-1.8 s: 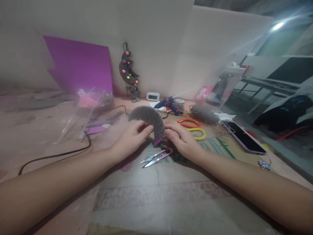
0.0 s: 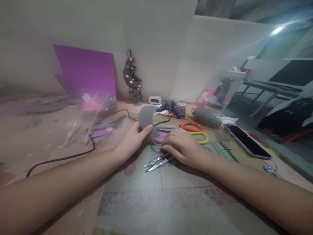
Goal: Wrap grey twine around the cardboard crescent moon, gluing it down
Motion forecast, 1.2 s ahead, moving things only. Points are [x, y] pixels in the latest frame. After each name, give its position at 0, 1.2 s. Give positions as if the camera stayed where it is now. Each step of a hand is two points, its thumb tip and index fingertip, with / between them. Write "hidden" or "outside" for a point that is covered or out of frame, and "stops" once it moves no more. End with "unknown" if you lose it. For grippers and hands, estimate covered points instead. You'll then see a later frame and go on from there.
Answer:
right hand: [163, 147]/[163, 147] [168, 111]/[170, 108]

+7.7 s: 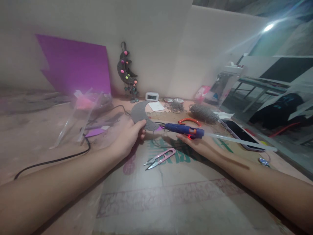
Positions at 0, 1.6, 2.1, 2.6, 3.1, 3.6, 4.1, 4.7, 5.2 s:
twine-wrapped cardboard crescent moon with purple tip: [139, 116] [139, 111] [139, 112] [141, 113] [141, 113] [138, 112] [140, 114] [145, 114] [147, 116]
blue hot glue gun: [182, 130] [184, 125] [194, 114] [179, 98] [169, 102] stops
left hand: [147, 122]/[143, 125] [147, 120]/[145, 123] [148, 120]/[145, 123] [150, 121]/[146, 126] [149, 121]/[145, 126] [152, 123]/[148, 130] [151, 123]/[148, 129] [151, 124]/[149, 128] [150, 126]/[150, 127]
right hand: [178, 135]/[179, 128] [179, 129]/[187, 141] [187, 118]/[185, 127] [178, 105]/[178, 104] [173, 107]/[172, 103] [171, 124]/[170, 127] [163, 142]/[162, 145] [172, 128]/[171, 129] [170, 131]/[169, 133]

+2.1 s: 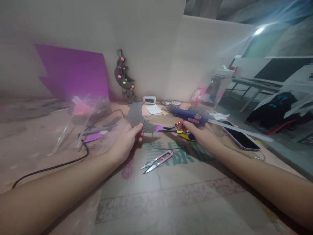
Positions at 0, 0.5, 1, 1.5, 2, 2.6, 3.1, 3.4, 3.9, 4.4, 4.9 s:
twine-wrapped cardboard crescent moon with purple tip: [136, 116] [138, 117] [139, 117] [135, 117] [137, 118] [142, 118] [144, 120] [145, 121] [149, 123] [156, 126] [159, 129]
blue hot glue gun: [189, 117] [175, 101] [166, 105] stops
left hand: [145, 124]/[143, 127] [147, 124]/[143, 129] [147, 125]/[143, 130] [149, 126]/[146, 134] [148, 126]/[146, 133] [148, 128]/[146, 131] [147, 129]/[147, 131] [148, 130]/[148, 132] [151, 130]/[152, 133] [154, 134]/[153, 126] [158, 151]/[163, 139]
right hand: [183, 121]/[181, 129] [174, 108]/[175, 107] [170, 110]/[169, 106] [168, 127]/[167, 130] [160, 145]/[160, 147] [169, 131]/[168, 132] [167, 133]/[166, 135] [168, 133]/[166, 135] [164, 138]/[160, 132] [160, 140]/[160, 142] [161, 140]/[166, 145]

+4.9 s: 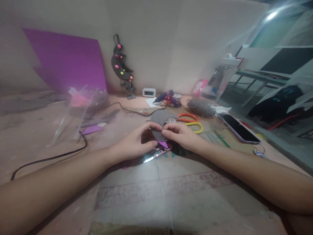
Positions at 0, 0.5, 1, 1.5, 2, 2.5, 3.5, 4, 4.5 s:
twine-wrapped cardboard crescent moon with purple tip: [157, 121] [157, 121] [156, 121] [155, 120] [156, 121] [157, 123] [161, 116] stops
left hand: [157, 143]/[161, 131] [162, 141]/[163, 131] [160, 138]/[161, 129] [160, 138]/[161, 128] [159, 141]/[161, 130] [161, 137]/[159, 126] [149, 123]/[147, 121] [147, 125]/[147, 120] [144, 128]/[146, 124]
right hand: [160, 132]/[165, 137] [160, 132]/[164, 137] [163, 135]/[163, 136] [164, 137]/[163, 137] [162, 138]/[164, 137] [162, 137]/[164, 137] [163, 128]/[165, 128] stops

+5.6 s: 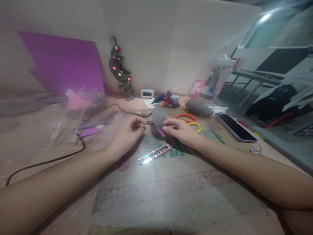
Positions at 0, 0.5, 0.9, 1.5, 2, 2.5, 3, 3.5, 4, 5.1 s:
twine-wrapped cardboard crescent moon with purple tip: [158, 117] [158, 118] [158, 118] [157, 120] [156, 120] [155, 123] [150, 123] [152, 111] [141, 113] [143, 114]
left hand: [144, 128]/[145, 125] [148, 125]/[146, 123] [144, 123]/[147, 120] [156, 136]/[157, 128] [154, 135]/[156, 130] [150, 131]/[155, 126] [149, 130]/[152, 126] [155, 131]/[157, 131] [149, 126]/[149, 128] [150, 124]/[146, 134]
right hand: [160, 130]/[162, 128] [160, 130]/[163, 129] [161, 130]/[162, 129] [160, 135]/[161, 136] [159, 135]/[161, 137] [160, 135]/[161, 137] [158, 142]/[163, 142] [165, 126]/[164, 132] [159, 136]/[164, 144] [163, 126]/[163, 131]

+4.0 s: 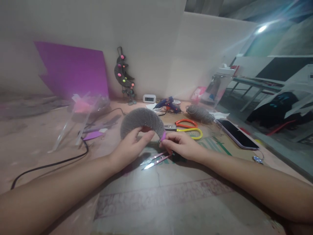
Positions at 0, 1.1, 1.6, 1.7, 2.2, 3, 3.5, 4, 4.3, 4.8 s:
twine-wrapped cardboard crescent moon with purple tip: [144, 118] [146, 120] [149, 122] [149, 124] [150, 126] [152, 124] [149, 123] [144, 118] stops
left hand: [152, 131]/[152, 133] [153, 129]/[149, 139] [152, 130]/[151, 141] [151, 129]/[151, 141] [150, 132]/[149, 145] [150, 131]/[148, 143] [152, 129]/[144, 141] [150, 123]/[147, 135] stops
right hand: [161, 141]/[167, 150] [165, 131]/[165, 136] [161, 139]/[167, 145] [160, 140]/[167, 147] [160, 146]/[165, 150] [159, 149]/[160, 152] [163, 138]/[166, 145] [170, 123]/[169, 126] [176, 117]/[174, 112] [168, 109]/[170, 105]

